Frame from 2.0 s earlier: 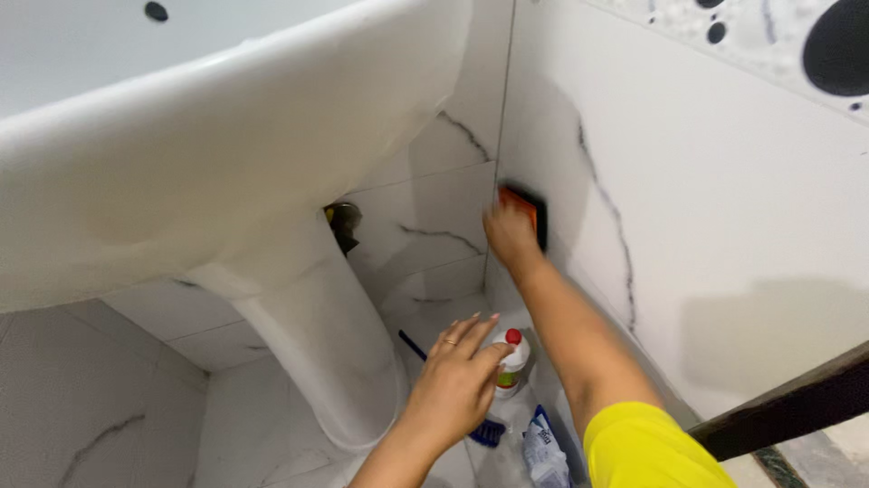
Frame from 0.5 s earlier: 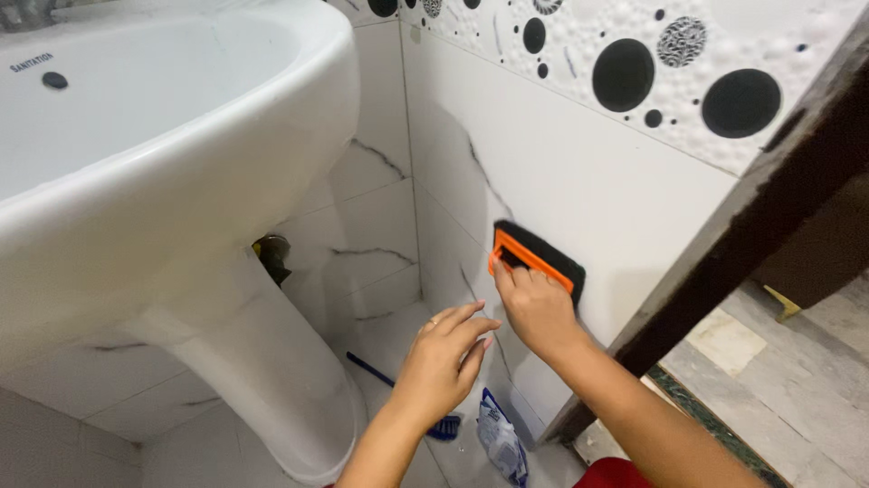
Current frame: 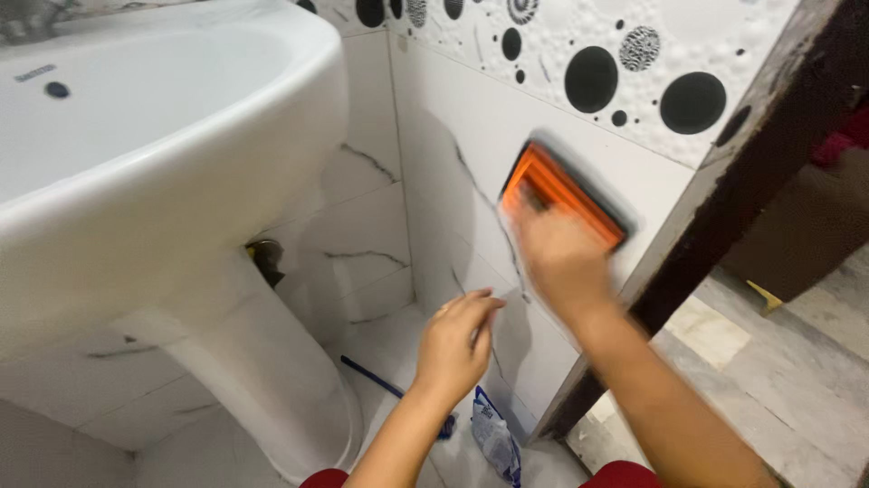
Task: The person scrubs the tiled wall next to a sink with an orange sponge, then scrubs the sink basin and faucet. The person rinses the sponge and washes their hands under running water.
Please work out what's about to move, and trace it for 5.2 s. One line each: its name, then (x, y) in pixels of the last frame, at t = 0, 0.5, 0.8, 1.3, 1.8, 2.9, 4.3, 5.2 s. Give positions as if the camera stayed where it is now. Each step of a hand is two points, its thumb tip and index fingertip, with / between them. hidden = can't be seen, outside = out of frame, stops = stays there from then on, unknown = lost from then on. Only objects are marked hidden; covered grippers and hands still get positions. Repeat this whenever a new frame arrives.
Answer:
orange scrub sponge with black pad: (561, 201) (677, 185) (604, 328) (586, 345) (586, 325) (532, 359) (626, 258) (476, 245)
white cleaner bottle with red cap: (431, 353) (431, 353) (431, 353) (431, 353) (431, 353) (431, 353) (454, 346) (369, 376)
left hand: (491, 313)/(500, 301) (497, 323)/(505, 312) (513, 347)/(518, 328) (513, 326)/(521, 307) (509, 330)/(516, 308) (471, 297)/(524, 270) (457, 355)/(452, 327) (363, 353)/(358, 337)
right hand: (523, 222)/(526, 189) (631, 248)/(668, 224) (641, 341)/(635, 315) (620, 359)/(609, 328) (632, 353)/(594, 331) (570, 376)/(549, 377) (593, 271)/(597, 245) (452, 256)/(451, 236)

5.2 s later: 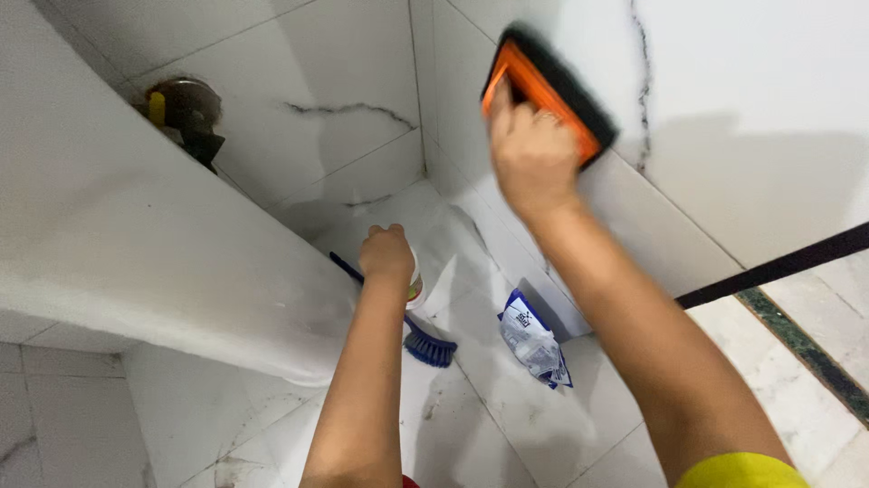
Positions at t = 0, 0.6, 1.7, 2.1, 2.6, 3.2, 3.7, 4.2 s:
orange scrub sponge with black pad: (547, 98) (462, 112) (450, 69) (483, 237) (506, 269) (434, 173) (440, 212) (453, 237)
white cleaner bottle with red cap: (410, 278) (407, 270) (408, 277) (408, 268) (405, 266) (378, 205) (366, 197) (370, 212)
left hand: (401, 254)/(392, 236) (409, 271)/(391, 239) (411, 285)/(392, 253) (416, 282)/(400, 251) (409, 278)/(392, 247) (391, 259)/(378, 231) (381, 258)/(369, 231) (383, 264)/(371, 236)
right hand: (511, 120)/(509, 87) (430, 125)/(427, 104) (416, 85)/(413, 75) (456, 246)/(455, 241) (483, 282)/(488, 278) (422, 187)/(420, 171) (419, 227)/(421, 219) (435, 252)/(437, 248)

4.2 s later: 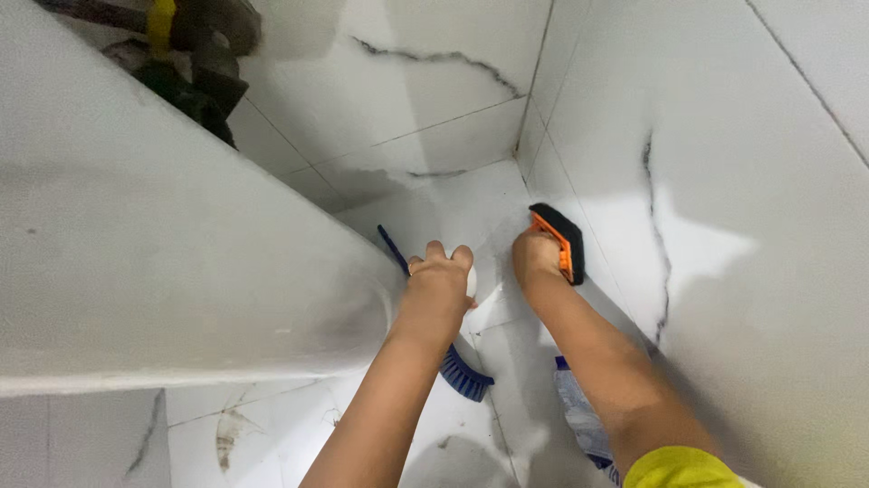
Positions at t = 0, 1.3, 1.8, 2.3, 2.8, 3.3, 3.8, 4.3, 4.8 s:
orange scrub sponge with black pad: (558, 241) (618, 292) hidden hidden hidden hidden hidden hidden hidden
white cleaner bottle with red cap: (470, 282) (495, 383) (361, 293) (361, 293) (361, 293) (361, 293) hidden hidden hidden
left hand: (470, 306)/(461, 265) (491, 322)/(477, 295) (541, 329)/(546, 283) unknown
right hand: (531, 257)/(533, 250) (585, 286)/(585, 282) unknown

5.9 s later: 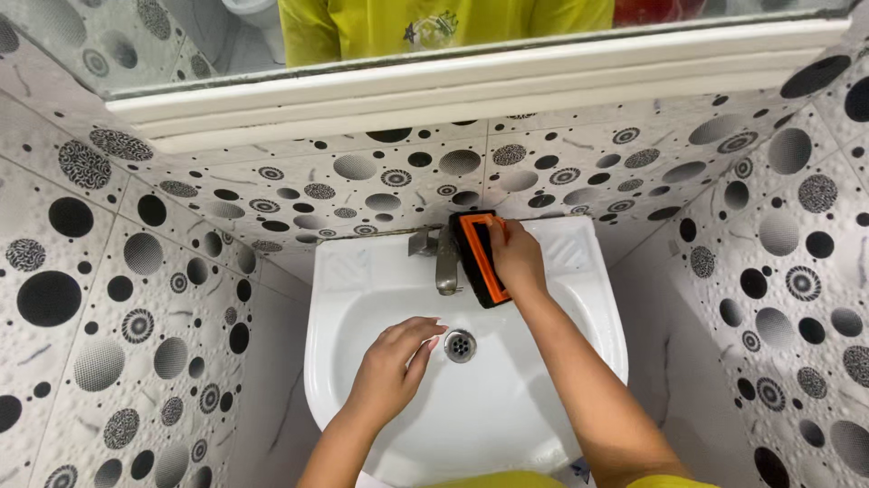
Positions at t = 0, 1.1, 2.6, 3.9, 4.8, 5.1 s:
orange scrub sponge with black pad: (482, 256) (441, 251) (402, 265) (470, 307) (426, 286) (437, 284)
left hand: (434, 340)/(442, 323) (417, 361)/(426, 349) (382, 393)/(391, 382) (347, 420)/(355, 405) (446, 321)/(424, 290) (446, 327)/(430, 297)
right hand: (507, 214)/(511, 224) (426, 212)/(449, 218) (394, 235)/(423, 236) (419, 328)/(458, 332) (419, 313)/(427, 311) (428, 317)/(437, 314)

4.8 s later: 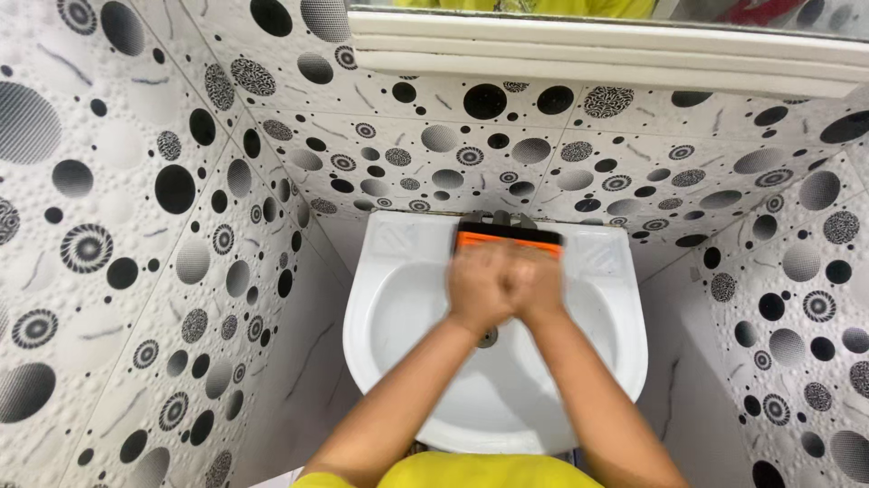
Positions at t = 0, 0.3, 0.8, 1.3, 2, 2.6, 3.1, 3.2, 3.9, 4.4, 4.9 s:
orange scrub sponge with black pad: (508, 245) (516, 247) (528, 247) (493, 237) (504, 256) (533, 316) (510, 271) (510, 251) (502, 218) (509, 229) (512, 226)
left hand: (530, 272)/(511, 244) (529, 277)/(516, 251) (572, 278)/(551, 256) (536, 256)/(510, 247) (527, 296)/(513, 273) (540, 331)/(527, 329) (520, 229)/(505, 246) (514, 198)/(504, 222) (498, 165)/(497, 187) (508, 182)/(502, 200) (507, 180)/(503, 197)
right hand: (491, 273)/(497, 273) (495, 279)/(503, 279) (522, 271)/(529, 266) (490, 265)/(495, 263) (495, 297)/(494, 282) (532, 343)/(536, 349) (518, 223)/(524, 242) (516, 199)/(520, 219) (500, 167)/(505, 185) (516, 189)/(514, 196) (514, 187)/(518, 201)

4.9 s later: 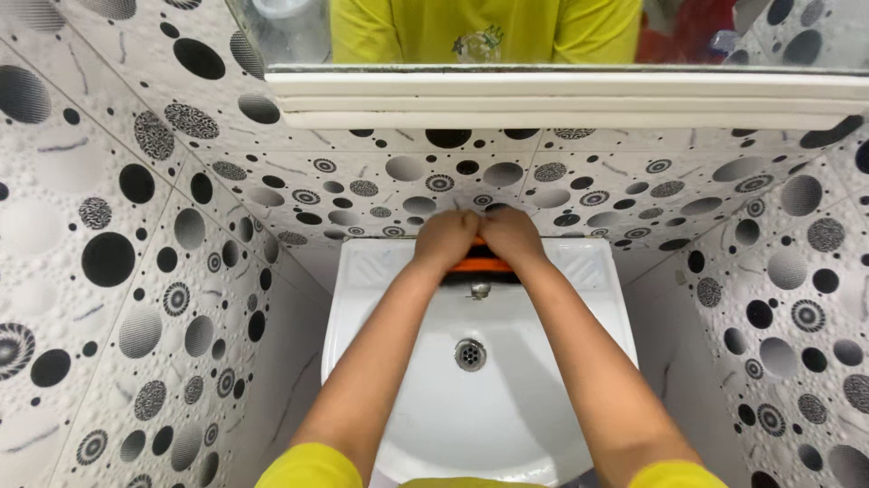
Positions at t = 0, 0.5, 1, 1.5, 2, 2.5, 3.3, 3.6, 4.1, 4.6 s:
orange scrub sponge with black pad: (479, 262) (479, 281) (484, 289) (476, 255) (481, 253) (479, 254) (440, 263) (447, 258) (463, 243) (463, 242)
left hand: (470, 215)/(468, 230) (468, 222)/(465, 239) (478, 232)/(475, 247) (471, 211)/(467, 227) (479, 203)/(473, 221) (470, 210)/(467, 225) (412, 222)/(425, 234) (394, 240)/(419, 253) (419, 211)/(434, 231) (425, 208)/(440, 220)
right hand: (478, 221)/(485, 234) (480, 230)/(486, 239) (488, 235)/(491, 247) (476, 215)/(482, 228) (482, 203)/(486, 214) (477, 211)/(484, 221) (419, 225)/(435, 230) (401, 242)/(420, 243) (427, 210)/(441, 220) (439, 213)/(447, 223)

